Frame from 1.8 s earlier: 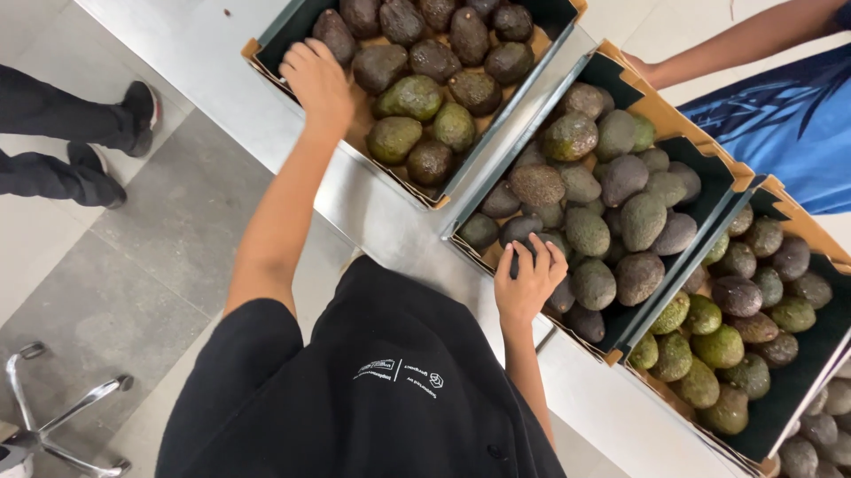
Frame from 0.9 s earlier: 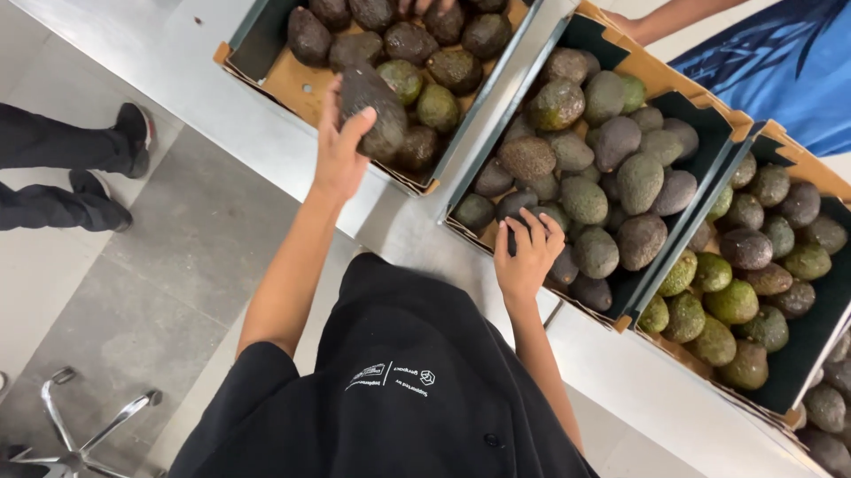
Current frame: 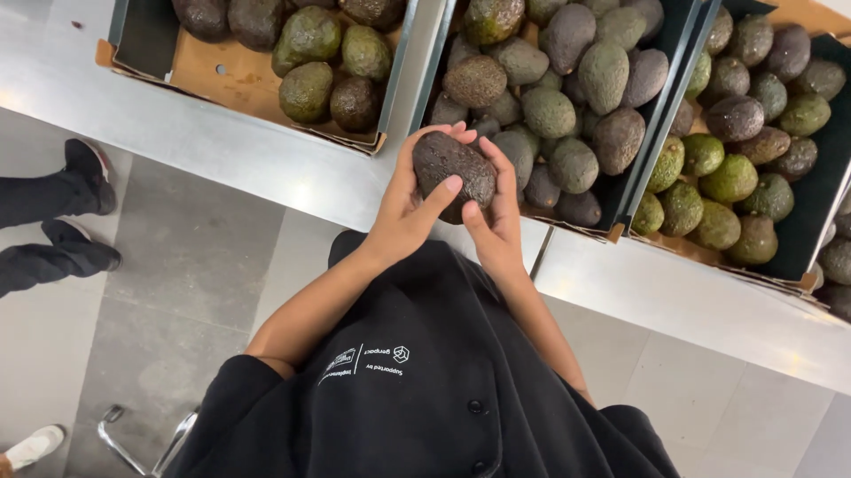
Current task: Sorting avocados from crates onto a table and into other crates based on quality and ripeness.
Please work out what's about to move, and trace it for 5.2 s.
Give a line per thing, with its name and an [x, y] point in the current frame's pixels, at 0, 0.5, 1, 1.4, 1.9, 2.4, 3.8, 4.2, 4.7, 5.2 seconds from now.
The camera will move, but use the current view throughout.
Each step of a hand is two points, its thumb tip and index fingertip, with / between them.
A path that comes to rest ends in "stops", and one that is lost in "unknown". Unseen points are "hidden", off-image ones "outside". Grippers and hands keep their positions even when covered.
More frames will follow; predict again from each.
dark wrinkled avocado: [453, 175] [476, 182] [474, 184] [479, 174] [412, 57] [358, 21] outside outside hidden hidden
dark purple-brown avocado: [202, 15] [202, 15] [202, 15] [202, 15] [202, 15] [202, 15] outside [277, 32] [440, 146] [469, 143]
left hand: [458, 183]/[448, 127] [466, 186]/[467, 131] [470, 194]/[462, 138] [466, 191]/[461, 128] [387, 58]/[394, 27] [339, 23]/[347, 7] [241, 34]/outside [315, 89]/[253, 12] [431, 211]/[413, 128] [394, 266]/[381, 200]
right hand: [467, 205]/[482, 144] [508, 185]/[471, 165] [501, 191]/[470, 169] [513, 172]/[470, 163] [429, 39]/[402, 52] outside/[351, 14] [459, 163]/[470, 149] [451, 154]/[459, 136] [456, 157]/[452, 114] [532, 152]/[476, 110]

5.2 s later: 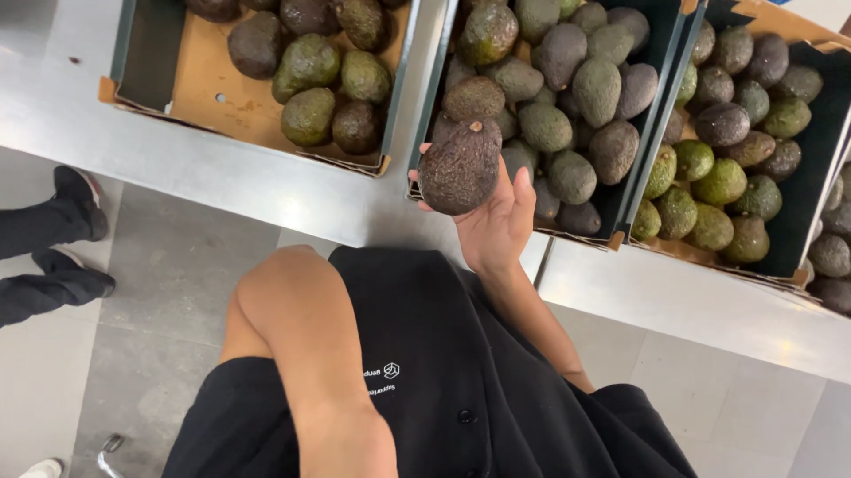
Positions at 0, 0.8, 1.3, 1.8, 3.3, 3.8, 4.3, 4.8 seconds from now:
dark purple-brown avocado: [460, 166] [480, 155] [476, 157] [467, 175] [226, 77] outside outside outside
left hand: [395, 303]/[375, 243] [329, 242]/[318, 220] [399, 307]/[394, 292] [420, 324]/[414, 325] [222, 74]/[200, 42] outside outside outside
right hand: [525, 168]/[465, 128] [522, 164]/[471, 122] [515, 152]/[472, 134] [485, 199]/[465, 155] [441, 218]/[444, 192] stops

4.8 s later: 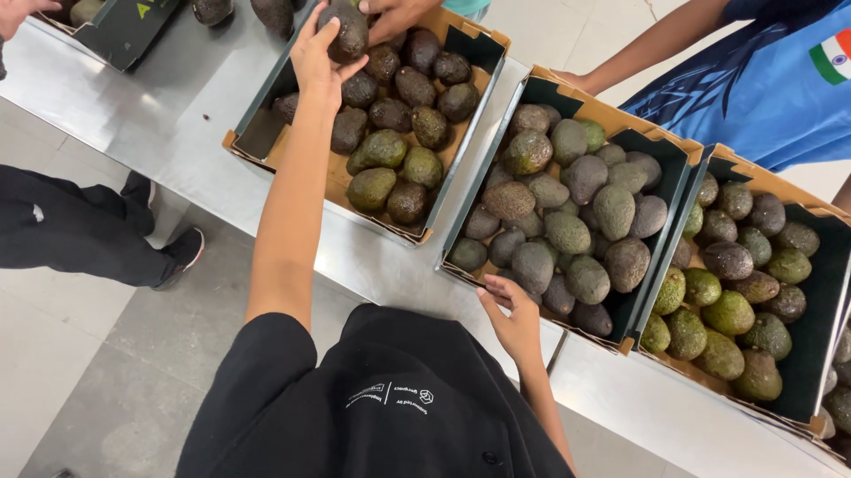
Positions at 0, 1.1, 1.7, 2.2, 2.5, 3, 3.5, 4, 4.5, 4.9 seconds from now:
olive-green pear-shaped avocado: [758, 376] [758, 376] [758, 376] [758, 376] [758, 376] [759, 352] [848, 380] [843, 407] [850, 402] [802, 367]
left hand: [332, 21]/outside [485, 208]/[486, 196] [526, 281]/[528, 272] [512, 283]/[513, 275] [509, 285]/[510, 278] [508, 285]/[508, 279] [500, 282]/[498, 279] [499, 278]/[497, 275] [499, 272]/[496, 271] [502, 281]/[498, 280]
right hand: [481, 292]/[486, 276] [512, 306]/[519, 296] [615, 333]/[624, 327] [695, 341]/[702, 339] [682, 334]/[692, 335] [731, 365]/[766, 350] [794, 367]/[842, 383] [836, 419]/[817, 374] [807, 383]/[821, 378] [761, 357]/[809, 358]

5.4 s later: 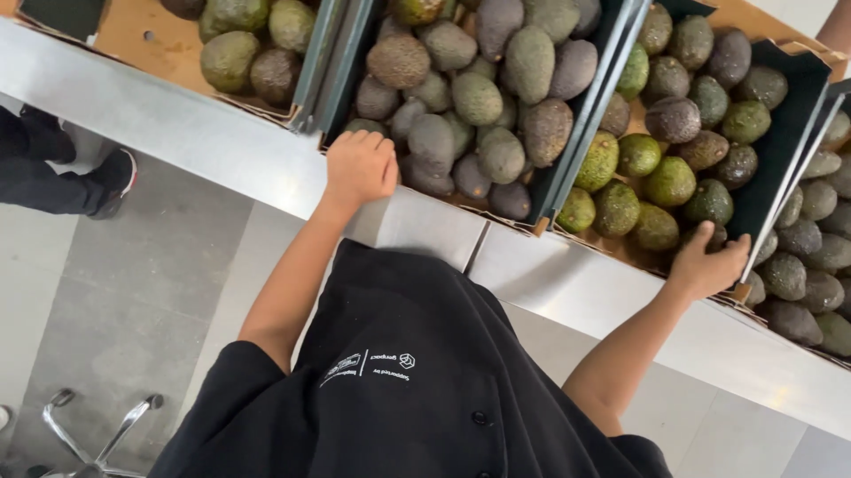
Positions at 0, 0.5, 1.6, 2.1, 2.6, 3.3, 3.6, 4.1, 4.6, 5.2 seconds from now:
olive-green pear-shaped avocado: [705, 239] [676, 245] stops
rough light-brown avocado: [398, 61] [398, 61] [420, 75] [411, 123] [406, 143] hidden hidden hidden [413, 171] [413, 171]
dark grey-green avocado: [431, 143] [431, 143] [467, 145] [449, 149] [456, 149] [447, 149] [451, 152] stops
dull grey-green avocado: [448, 45] [448, 45] [448, 45] [448, 45] [448, 45] [448, 45] [448, 45] [459, 64] [481, 93] [468, 149]
left hand: [393, 157]/[386, 156] [405, 155]/[397, 155] [413, 108]/[431, 54] [413, 148]/[417, 98] [416, 169]/[421, 124] [420, 167]/[419, 141] [419, 153]/[420, 139] [419, 157]/[420, 143] [414, 145]/[414, 131] [418, 147]/[418, 133]
right hand: [695, 228]/[743, 240] [519, 173]/[538, 162] [448, 147]/[494, 138] [427, 155]/[472, 134] [439, 150]/[476, 139] [445, 150]/[468, 138] [453, 146]/[477, 137] [446, 81]/[472, 38] [517, 90]/[490, 74] [460, 167]/[491, 122]

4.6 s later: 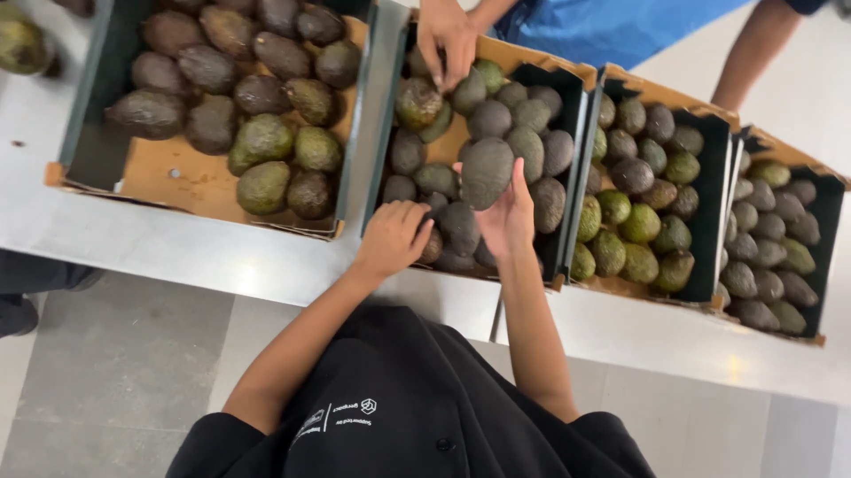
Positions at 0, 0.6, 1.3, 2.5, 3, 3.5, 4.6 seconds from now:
dull grey-green avocado: [485, 173] [497, 227] [520, 235] [513, 237] [511, 232] [507, 156] hidden
right hand: [512, 164]/[482, 152] [492, 242]/[501, 195] [545, 248]/[522, 195] [541, 237]/[525, 192] [529, 226]/[527, 202] [498, 158]/[522, 138] [479, 225]/[486, 219]

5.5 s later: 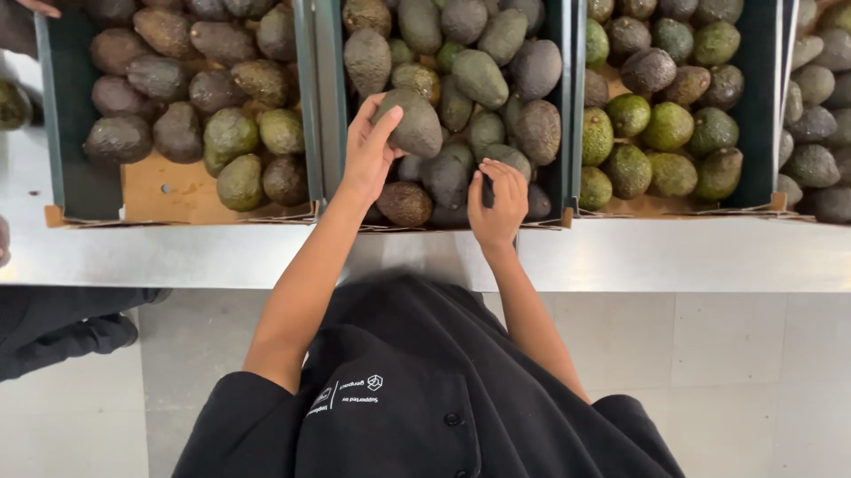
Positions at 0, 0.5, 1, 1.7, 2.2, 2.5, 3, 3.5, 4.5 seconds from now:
oval green avocado: [410, 122] [366, 145] [398, 149] [402, 157] stops
long green avocado: [480, 77] [480, 77] [480, 77] [488, 82] [513, 149] [536, 116] [470, 126] stops
bumpy brown avocado: [539, 131] [539, 131] [539, 131] [539, 131] [539, 131] [539, 131] [539, 131] [539, 123] [563, 160]
left hand: [399, 110]/[401, 101] [351, 125]/[369, 110] [424, 157]/[400, 133] [424, 194]/[397, 156] [426, 194]/[398, 159] [426, 194]/[400, 159] [424, 192]/[400, 158] stops
right hand: [481, 172]/[484, 167] [481, 173]/[483, 168] [479, 171]/[485, 163] [490, 89]/[509, 63] [548, 138]/[518, 116] [516, 111]/[553, 91] [493, 122]/[517, 93] [529, 123]/[569, 104] [617, 137]/[567, 124]

